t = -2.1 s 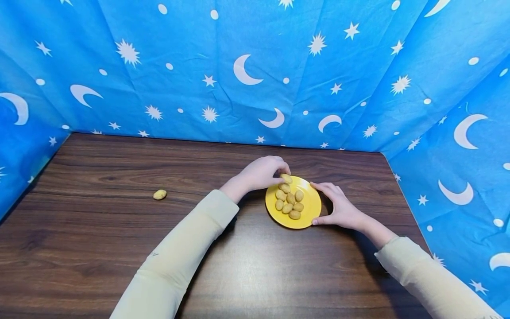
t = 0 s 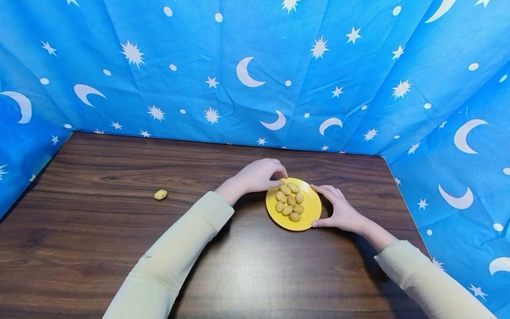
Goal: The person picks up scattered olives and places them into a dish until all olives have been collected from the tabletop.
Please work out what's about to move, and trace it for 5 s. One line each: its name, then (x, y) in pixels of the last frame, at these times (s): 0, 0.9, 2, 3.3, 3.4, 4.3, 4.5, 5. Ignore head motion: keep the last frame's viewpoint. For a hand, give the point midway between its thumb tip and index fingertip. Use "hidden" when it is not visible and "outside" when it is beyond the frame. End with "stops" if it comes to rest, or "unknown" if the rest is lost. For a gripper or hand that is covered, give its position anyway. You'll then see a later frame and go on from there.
yellow-green olive: (161, 194) (161, 194) (161, 194) (162, 195) (162, 195) (175, 188) (182, 186) (209, 181)
left hand: (273, 181) (235, 174) (181, 174) (159, 192) (158, 193) (170, 187) (177, 185) (202, 181)

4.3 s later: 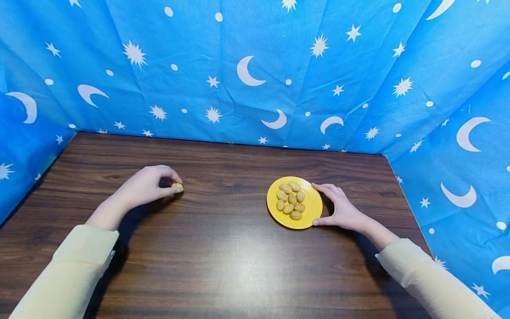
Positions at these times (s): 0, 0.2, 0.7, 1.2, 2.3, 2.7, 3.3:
yellow-green olive: (177, 187) (184, 184) (210, 180) (239, 179) (303, 191) (309, 199) hidden
left hand: (172, 186) (179, 184) (203, 180) (233, 179) (294, 190) (300, 199) unknown

